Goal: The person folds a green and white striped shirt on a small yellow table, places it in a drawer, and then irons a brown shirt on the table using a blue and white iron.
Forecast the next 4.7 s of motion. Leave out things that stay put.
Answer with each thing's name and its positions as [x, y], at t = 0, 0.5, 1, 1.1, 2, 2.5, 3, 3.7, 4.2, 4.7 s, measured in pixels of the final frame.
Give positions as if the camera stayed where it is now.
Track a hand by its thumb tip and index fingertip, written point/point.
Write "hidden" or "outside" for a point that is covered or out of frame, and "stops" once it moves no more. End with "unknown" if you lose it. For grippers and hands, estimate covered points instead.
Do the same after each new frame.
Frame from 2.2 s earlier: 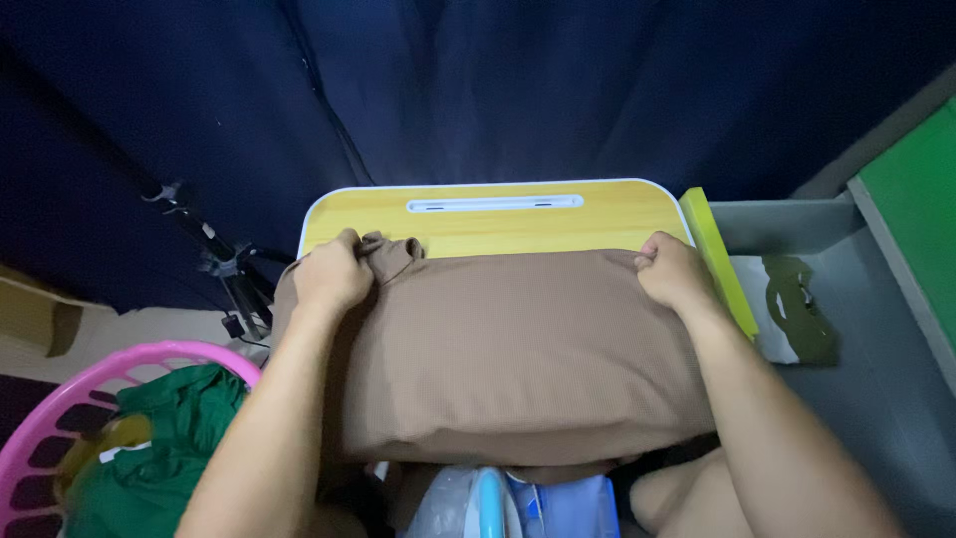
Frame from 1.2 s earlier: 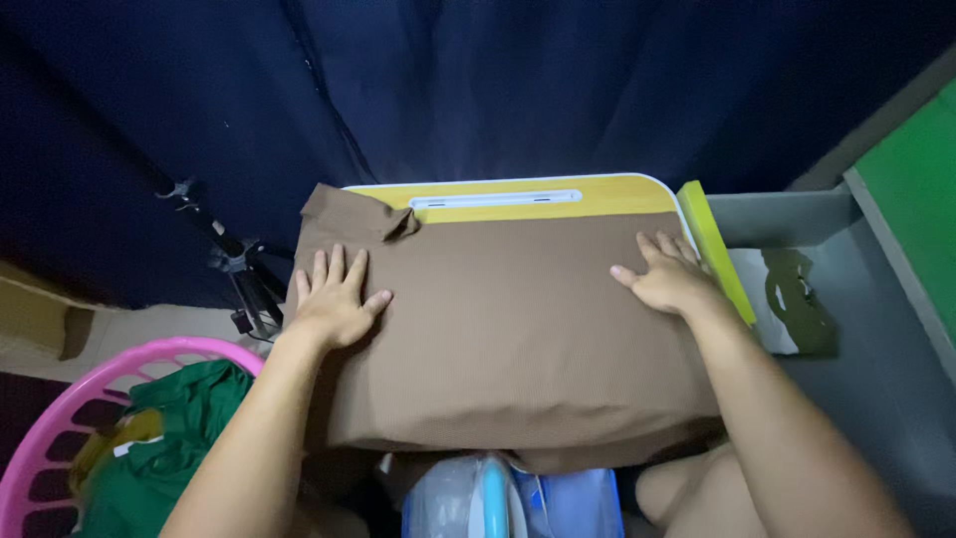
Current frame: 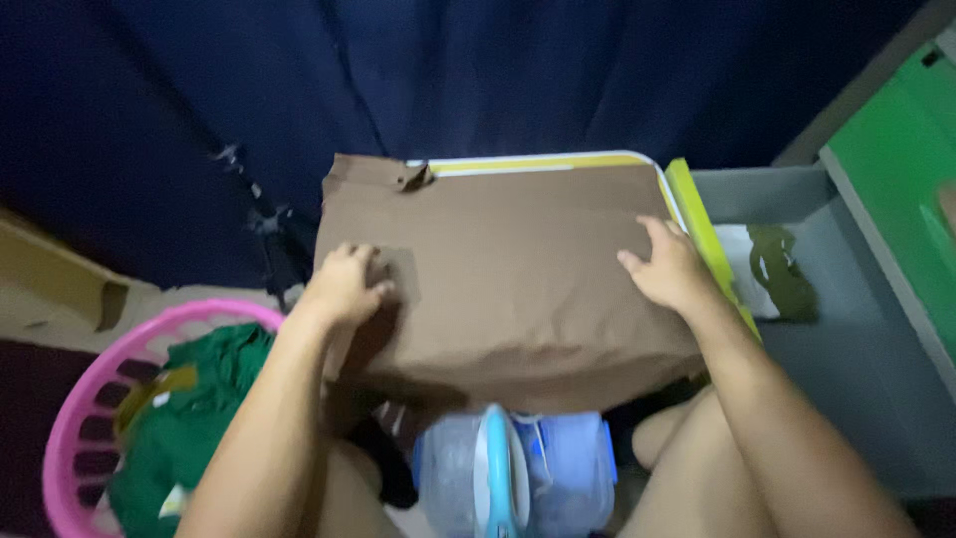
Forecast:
brown shirt: [508, 276] [488, 279] stops
blue and white iron: [500, 475] [499, 440] [518, 463] [526, 469] [532, 340] [688, 313] [440, 337] [675, 278] [562, 349] [671, 299]
left hand: [388, 288]/[373, 249] [355, 322]/[342, 298] [365, 325]/[354, 304] [368, 324]/[356, 302] [404, 303]/[386, 258] [407, 292]/[374, 256] [377, 274]/[360, 250] [395, 279]/[364, 248] [399, 285]/[374, 250] [399, 282]/[372, 247]
right hand: [621, 254]/[641, 217] [494, 409]/[508, 395] [497, 460]/[508, 441] [502, 470]/[507, 444] [530, 333]/[534, 283] [690, 303]/[707, 259] [439, 332]/[429, 284] [666, 260]/[682, 216] [566, 339]/[559, 289] [663, 304]/[678, 260]

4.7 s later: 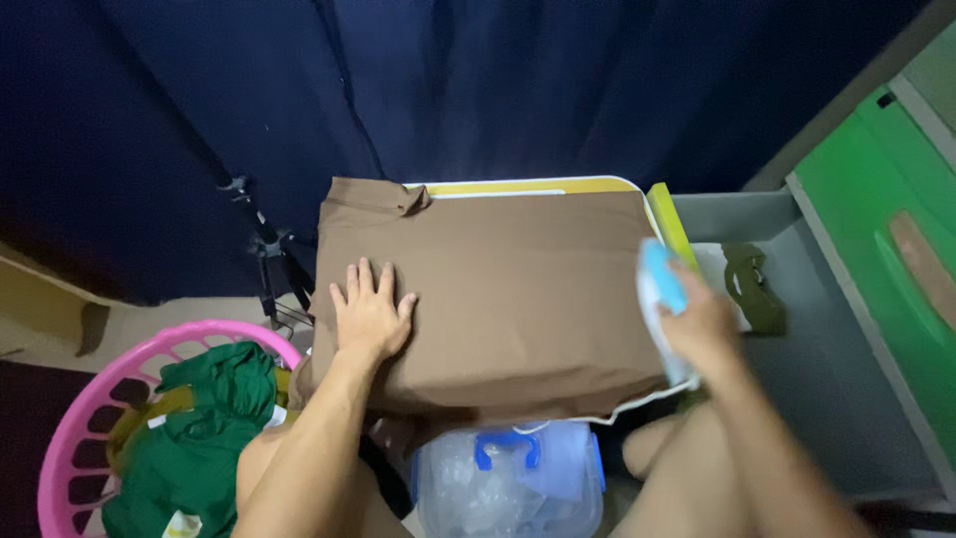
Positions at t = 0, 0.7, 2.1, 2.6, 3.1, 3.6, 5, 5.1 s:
blue and white iron: [666, 311] [614, 262] [675, 301] [478, 318] [674, 251] [520, 316] [482, 331] [418, 317]
left hand: [412, 297]/[385, 263] [399, 289]/[381, 259] [435, 296]/[421, 267] [407, 286]/[389, 260] [411, 284]/[383, 255] [511, 337]/[500, 303] [482, 349]/[462, 295] [417, 331]/[393, 281]
right hand: [662, 317]/[676, 276] [623, 250]/[623, 218] [670, 301]/[683, 258] [482, 302]/[477, 266] [686, 229]/[685, 205] [522, 304]/[534, 269] [587, 283]/[599, 253] [587, 283]/[600, 253]

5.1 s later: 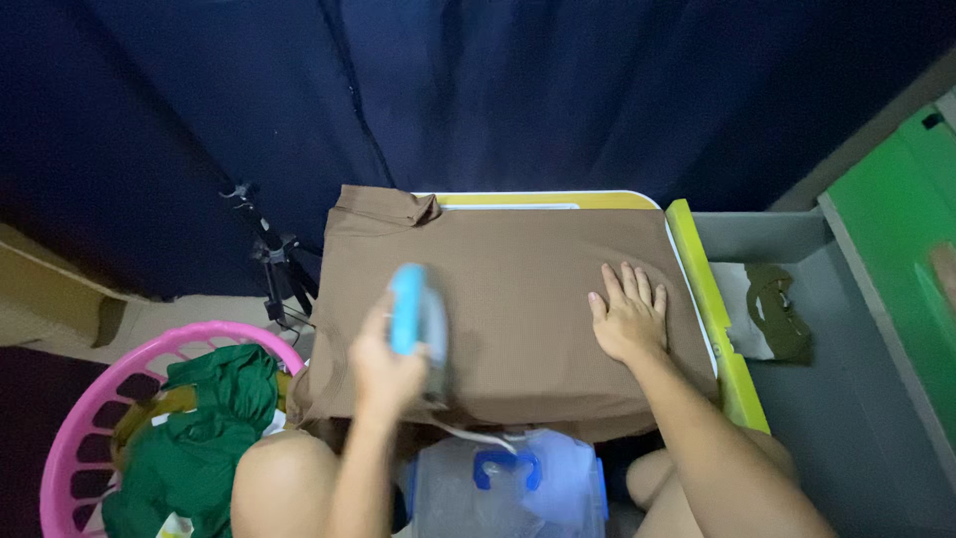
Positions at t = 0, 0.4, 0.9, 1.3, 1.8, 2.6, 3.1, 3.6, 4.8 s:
blue and white iron: [417, 329] [436, 333] [495, 285] [497, 300] [375, 281] [512, 312] [456, 270] [501, 298] [491, 292]
left hand: [415, 344]/[392, 291] [436, 345]/[416, 293] [488, 285]/[482, 242] [494, 300]/[486, 251] [365, 293]/[356, 240] [500, 327]/[511, 274] [454, 278]/[443, 221] [492, 308]/[495, 255] [488, 300]/[482, 249]

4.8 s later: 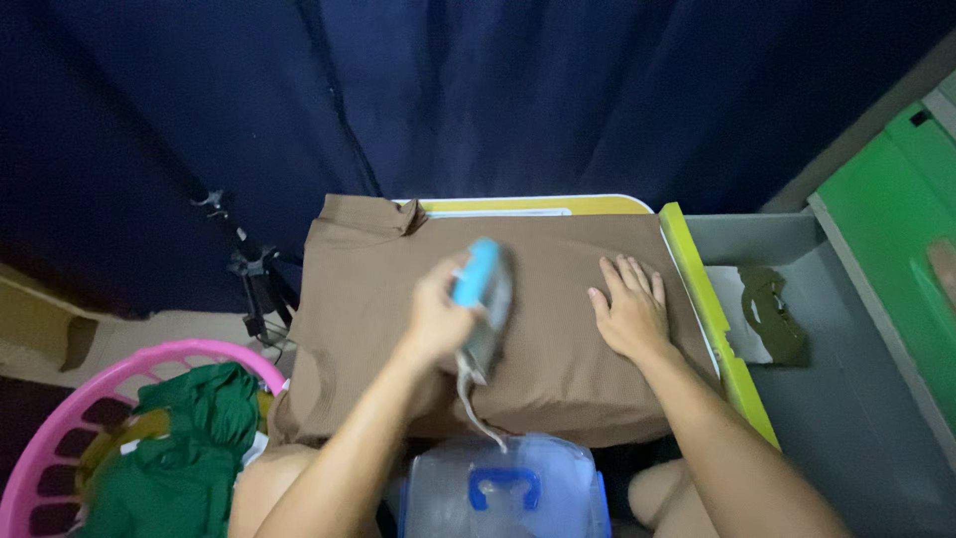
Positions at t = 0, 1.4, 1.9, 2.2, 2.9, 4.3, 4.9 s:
blue and white iron: [482, 302] [497, 294] [528, 332] [510, 322] [515, 364] [522, 332] [638, 303]
left hand: [479, 311]/[473, 258] [488, 293]/[490, 249] [526, 342]/[529, 283] [501, 332]/[502, 275] [500, 378]/[508, 314] [452, 329]/[415, 289] [467, 326]/[437, 285]
right hand: [593, 293]/[607, 259] [585, 289]/[590, 259] [593, 288]/[600, 258] [600, 289]/[605, 259] [601, 288]/[608, 259] [528, 313]/[525, 274] [650, 288]/[659, 251]

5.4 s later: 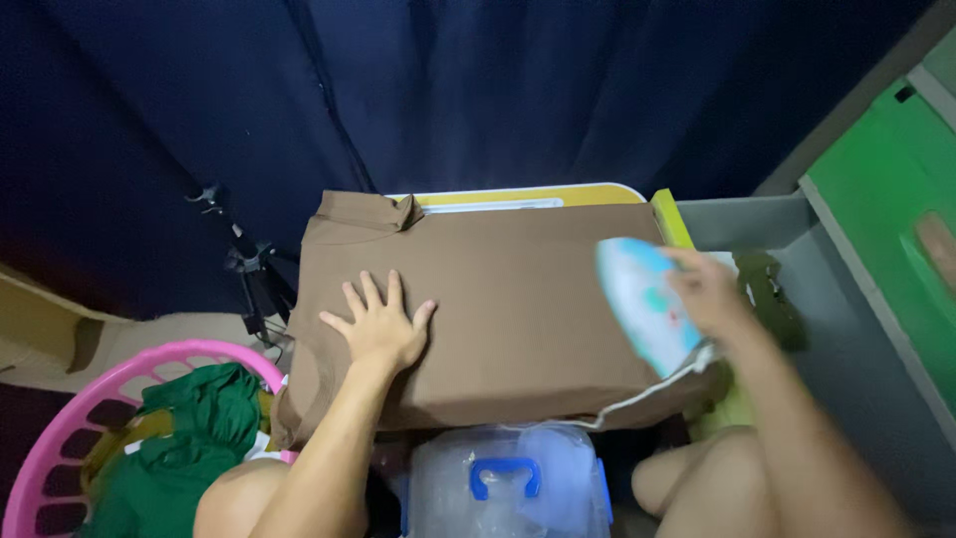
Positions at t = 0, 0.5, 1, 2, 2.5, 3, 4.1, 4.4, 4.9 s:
blue and white iron: [648, 305] [539, 346] [629, 267] [642, 300] [564, 346] [666, 284] [653, 276] [506, 389] [695, 299]
left hand: [431, 303]/[390, 271] [410, 294]/[373, 265] [411, 294]/[374, 265] [446, 310]/[418, 276] [445, 308]/[418, 276] [441, 309]/[415, 276] [436, 307]/[414, 274] [421, 299]/[408, 267] [419, 297]/[397, 268]
right hand: [666, 276]/[658, 251] [555, 328]/[546, 292] [641, 234]/[636, 216] [655, 271]/[655, 248] [575, 318]/[561, 293] [678, 251]/[684, 232] [654, 252]/[670, 226] [520, 367]/[502, 334] [709, 271]/[716, 249]

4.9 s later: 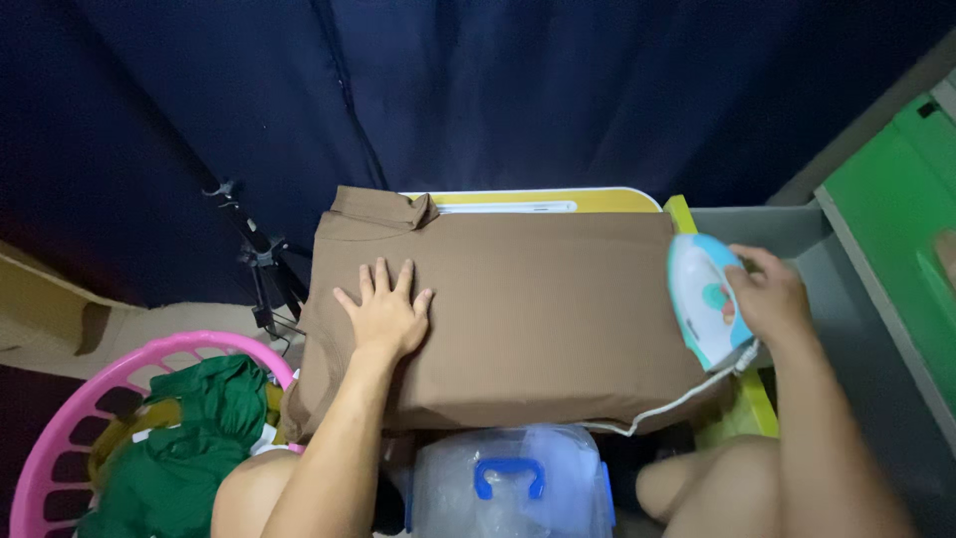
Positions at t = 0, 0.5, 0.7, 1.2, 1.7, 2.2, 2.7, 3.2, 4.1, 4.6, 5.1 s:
blue and white iron: [708, 300] [502, 371] [578, 284] [605, 292] [542, 321] [505, 289] [418, 270] [484, 328] [569, 346] [486, 269] [487, 299]
left hand: [428, 291]/[406, 261] [414, 291]/[396, 262] [413, 293]/[395, 262] [477, 297]/[457, 264] [554, 345]/[532, 274] [511, 301]/[494, 242] [418, 283]/[399, 230] [478, 342]/[472, 282] [566, 362]/[583, 300] [488, 274]/[478, 217] [481, 309]/[476, 249]
right hand: [724, 272]/[732, 250] [510, 346]/[498, 310] [586, 260]/[585, 231] [622, 276]/[633, 245] [599, 273]/[616, 238] [601, 276]/[618, 245] [602, 275]/[618, 244] [599, 273]/[616, 242] [616, 266]/[627, 238] [607, 268]/[621, 233] [603, 276]/[612, 248]

